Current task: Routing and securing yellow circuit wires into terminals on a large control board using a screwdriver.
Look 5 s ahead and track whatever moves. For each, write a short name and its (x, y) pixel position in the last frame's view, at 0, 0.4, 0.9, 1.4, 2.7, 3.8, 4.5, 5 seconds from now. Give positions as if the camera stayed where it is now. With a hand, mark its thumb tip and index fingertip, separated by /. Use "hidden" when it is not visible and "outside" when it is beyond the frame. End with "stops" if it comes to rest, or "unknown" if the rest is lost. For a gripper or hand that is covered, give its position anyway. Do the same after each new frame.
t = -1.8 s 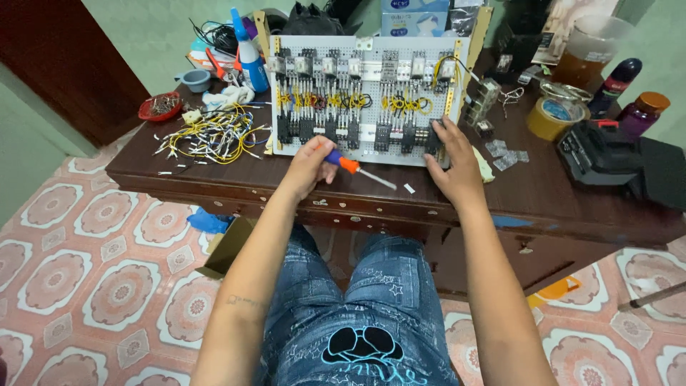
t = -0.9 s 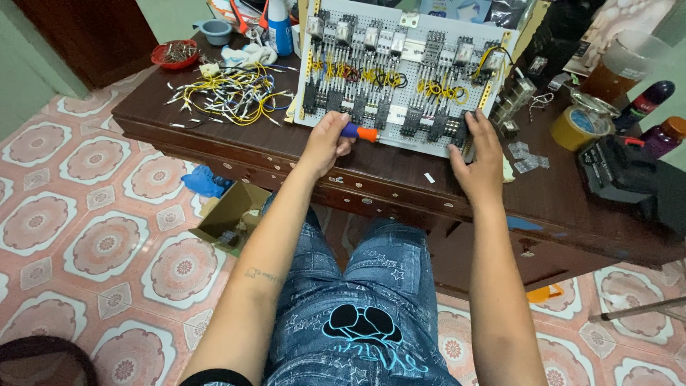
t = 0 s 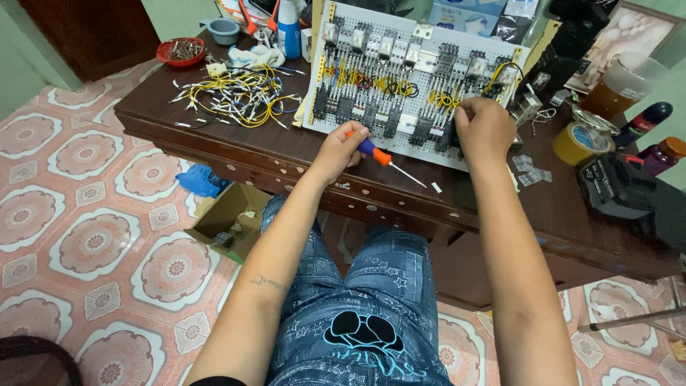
orange and blue screwdriver: (383, 158) (382, 158) (382, 157) (382, 159) (383, 158) (424, 117) hidden hidden
yellow circuit wire: (454, 103) (450, 102) (450, 100) (455, 101) (469, 104) (469, 104) hidden hidden
left hand: (365, 129)/(368, 135) (364, 130)/(367, 135) (364, 130)/(368, 135) (365, 130)/(368, 136) (365, 130)/(368, 132) (399, 120)/(398, 102) (474, 125)/(501, 115) (456, 122)/(488, 119)
right hand: (459, 111)/(459, 106) (459, 110)/(460, 111) (459, 100)/(463, 108) (466, 100)/(472, 113) (483, 115)/(482, 117) (455, 134)/(464, 118) stops

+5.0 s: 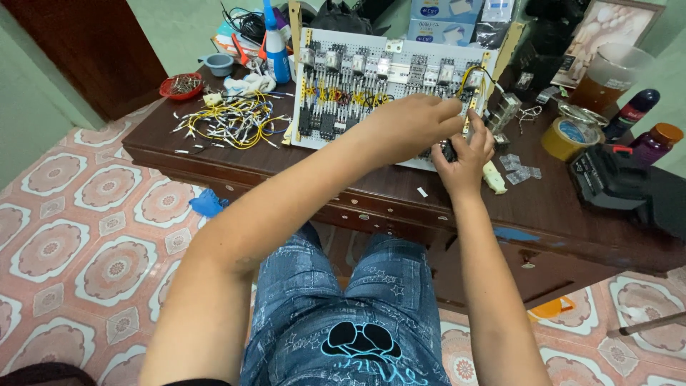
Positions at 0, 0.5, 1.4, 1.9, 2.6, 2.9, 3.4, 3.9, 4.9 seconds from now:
left hand: (426, 128)/(454, 123) (430, 125)/(449, 120) (451, 135)/(469, 133) (451, 131)/(465, 118) (442, 126)/(448, 123) (452, 129)/(467, 119) (448, 125)/(484, 101) (447, 117)/(470, 95) (356, 135)/(368, 144)

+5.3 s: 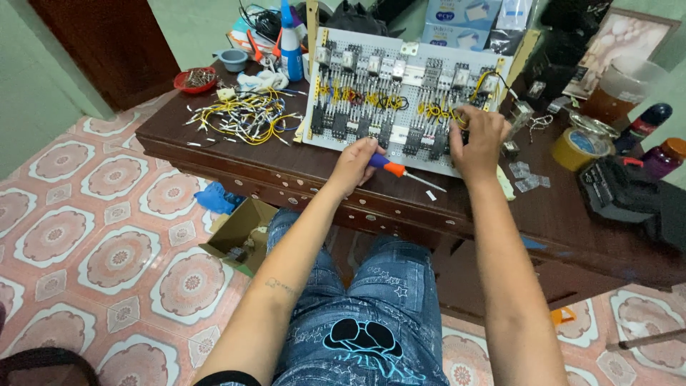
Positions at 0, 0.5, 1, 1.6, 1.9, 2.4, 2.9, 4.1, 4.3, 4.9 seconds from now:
orange and blue screwdriver: (397, 169) (398, 171) (397, 171) (396, 172) (397, 171) (395, 166) (405, 127) (434, 115) (436, 117) (452, 117)
yellow circuit wire: (457, 116) (453, 116) (460, 119) (462, 117) (461, 121) (463, 124) (461, 122) (459, 125) (460, 126) (466, 131)
left hand: (372, 139)/(383, 150) (374, 143)/(384, 153) (375, 142)/(385, 153) (376, 143)/(385, 152) (375, 143)/(385, 152) (372, 139)/(378, 141) (382, 121)/(377, 104) (430, 112)/(434, 91) (434, 114)/(436, 94) (460, 121)/(465, 102)
right hand: (451, 122)/(459, 110) (456, 129)/(454, 111) (463, 128)/(463, 107) (477, 124)/(471, 104) (470, 135)/(475, 132) (477, 144)/(480, 143) (455, 151)/(466, 134) (450, 158)/(463, 136) stops

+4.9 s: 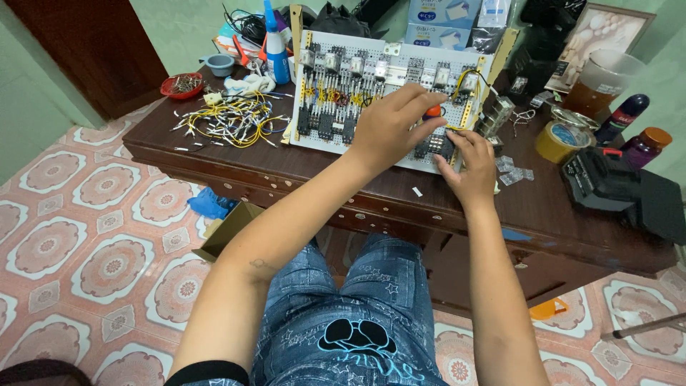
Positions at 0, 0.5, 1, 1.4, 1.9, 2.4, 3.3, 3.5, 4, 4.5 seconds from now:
orange and blue screwdriver: (432, 113) (433, 119) (436, 129) (439, 136) hidden hidden hidden (428, 129) (421, 119) (413, 123)
yellow circuit wire: (450, 127) (449, 125) (448, 126) (455, 128) (452, 127) (450, 127) (440, 113) (446, 123) stops
left hand: (441, 117)/(444, 97) (434, 125)/(447, 102) (434, 121)/(452, 108) (446, 139)/(449, 125) (437, 123)/(467, 105) (445, 127)/(461, 102) (425, 129)/(458, 123) (424, 135)/(454, 110) (421, 121)/(426, 100) (417, 128)/(416, 103)

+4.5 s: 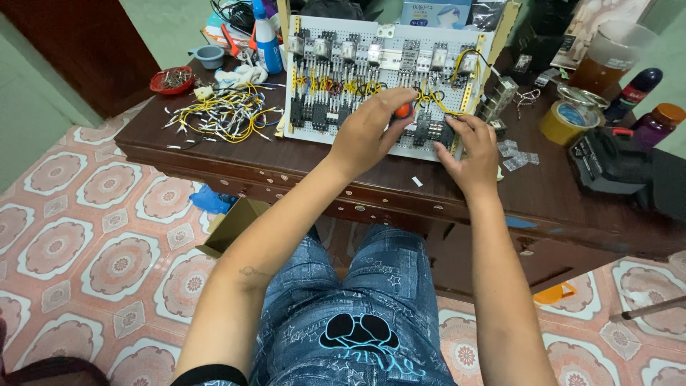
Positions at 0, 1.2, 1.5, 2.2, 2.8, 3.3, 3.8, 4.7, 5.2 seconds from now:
orange and blue screwdriver: (405, 110) (420, 107) (419, 107) (415, 109) (423, 119) hidden hidden hidden (417, 119)
left hand: (410, 115)/(407, 89) (416, 111)/(432, 78) (419, 102)/(432, 76) (409, 115)/(430, 78) (418, 122)/(444, 102) (427, 127)/(437, 107) (412, 122)/(445, 105) (415, 130)/(435, 119) (419, 120)/(431, 106)

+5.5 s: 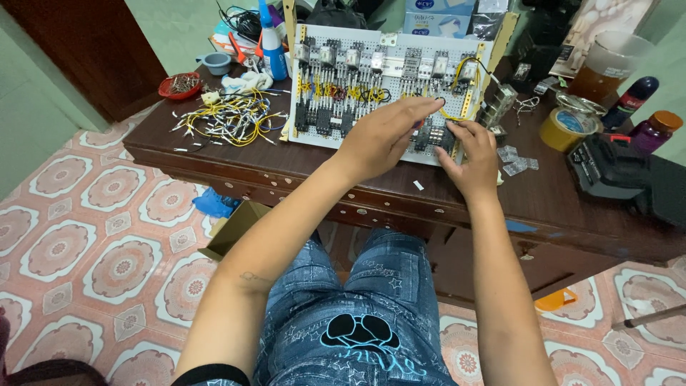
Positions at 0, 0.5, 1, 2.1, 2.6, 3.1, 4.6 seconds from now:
left hand: (412, 123)/(437, 106) (421, 135)/(434, 116) (409, 131)/(434, 120) (409, 129)/(429, 118) (420, 112)/(438, 105) (429, 116)/(441, 113) (426, 124)/(450, 89)

